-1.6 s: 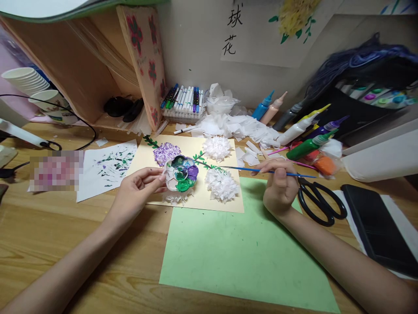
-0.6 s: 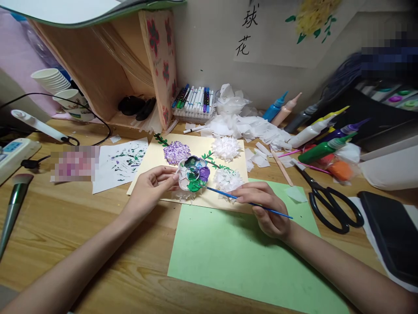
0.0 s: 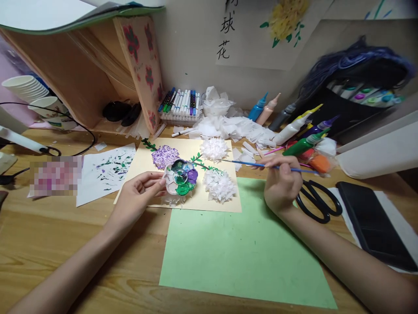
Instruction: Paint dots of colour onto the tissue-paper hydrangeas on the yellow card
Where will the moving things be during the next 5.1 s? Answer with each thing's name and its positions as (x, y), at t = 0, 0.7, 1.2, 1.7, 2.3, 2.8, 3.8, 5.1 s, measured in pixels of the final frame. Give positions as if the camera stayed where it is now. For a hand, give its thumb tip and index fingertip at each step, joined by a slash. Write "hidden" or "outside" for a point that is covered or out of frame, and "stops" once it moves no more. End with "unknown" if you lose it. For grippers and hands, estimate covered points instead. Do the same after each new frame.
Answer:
thin blue paintbrush: (269, 167) (261, 160) (256, 159) (256, 158) (256, 160) (257, 160) (266, 166) (286, 170)
right hand: (282, 167)/(269, 170) (273, 149)/(264, 158) (268, 149)/(260, 157) (268, 149)/(259, 156) (274, 148)/(264, 157) (270, 150)/(259, 159) (276, 161)/(261, 169) (295, 164)/(285, 169)

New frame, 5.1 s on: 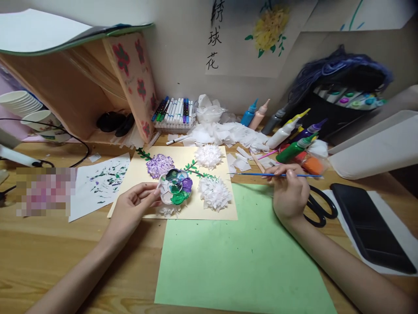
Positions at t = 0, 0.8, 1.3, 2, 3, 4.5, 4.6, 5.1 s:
thin blue paintbrush: (278, 175) (259, 173) (261, 172) (262, 173) (242, 211) (267, 187) (266, 186) (264, 184)
right hand: (286, 169)/(277, 174) (270, 167)/(262, 172) (274, 166)/(265, 171) (276, 166)/(266, 172) (251, 214)/(235, 209) (275, 185)/(260, 190) stops

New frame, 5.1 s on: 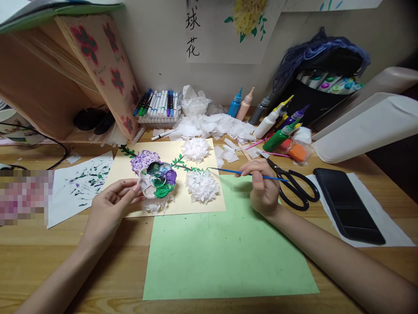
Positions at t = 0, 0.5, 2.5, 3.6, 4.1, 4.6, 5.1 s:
thin blue paintbrush: (248, 174) (248, 174) hidden (255, 165) (252, 166) (252, 165) (214, 202)

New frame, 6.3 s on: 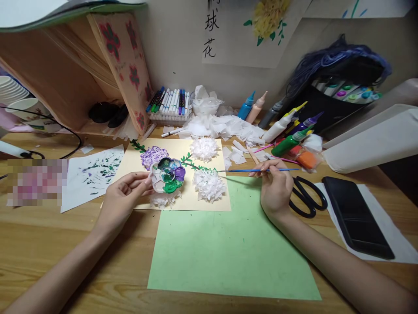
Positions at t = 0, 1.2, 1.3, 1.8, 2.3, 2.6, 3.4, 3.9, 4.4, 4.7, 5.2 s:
thin blue paintbrush: (256, 171) (255, 171) (255, 171) (256, 172) (229, 192) (222, 204) (259, 170) stops
right hand: (269, 166)/(264, 170) (269, 166)/(265, 171) (269, 166)/(265, 171) (271, 167)/(266, 171) (244, 195)/(231, 192) (230, 209)/(215, 205) (272, 163)/(267, 169) stops

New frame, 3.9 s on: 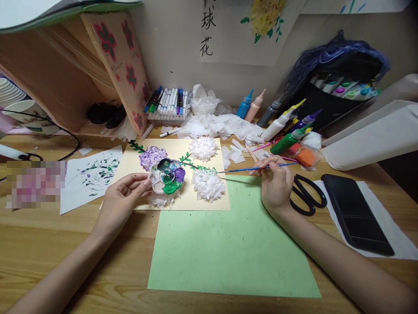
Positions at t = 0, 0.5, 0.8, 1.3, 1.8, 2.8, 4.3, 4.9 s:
thin blue paintbrush: (256, 168) (255, 167) (256, 166) (257, 167) (257, 168) (256, 166) (265, 164) (257, 167)
right hand: (269, 161)/(264, 167) (269, 160)/(263, 166) (269, 160)/(263, 166) (270, 161)/(263, 167) (272, 161)/(267, 166) (269, 161)/(262, 165) (279, 155)/(270, 164) (271, 157)/(261, 168)

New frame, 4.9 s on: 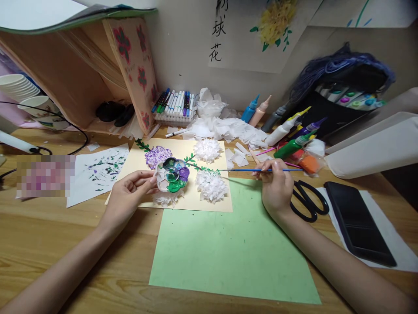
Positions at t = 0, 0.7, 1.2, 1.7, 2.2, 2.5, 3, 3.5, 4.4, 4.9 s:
thin blue paintbrush: (261, 170) (240, 193) (219, 208) (261, 177) (259, 181) (259, 182) (260, 184) (259, 180) (220, 208) (259, 172)
right hand: (275, 161)/(265, 171) (253, 194)/(240, 192) (229, 215)/(212, 208) (269, 171)/(260, 177) (267, 176)/(255, 184) (267, 177)/(254, 185) (266, 179)/(253, 186) (266, 176)/(253, 184) (229, 216)/(212, 210) (258, 174)/(253, 172)

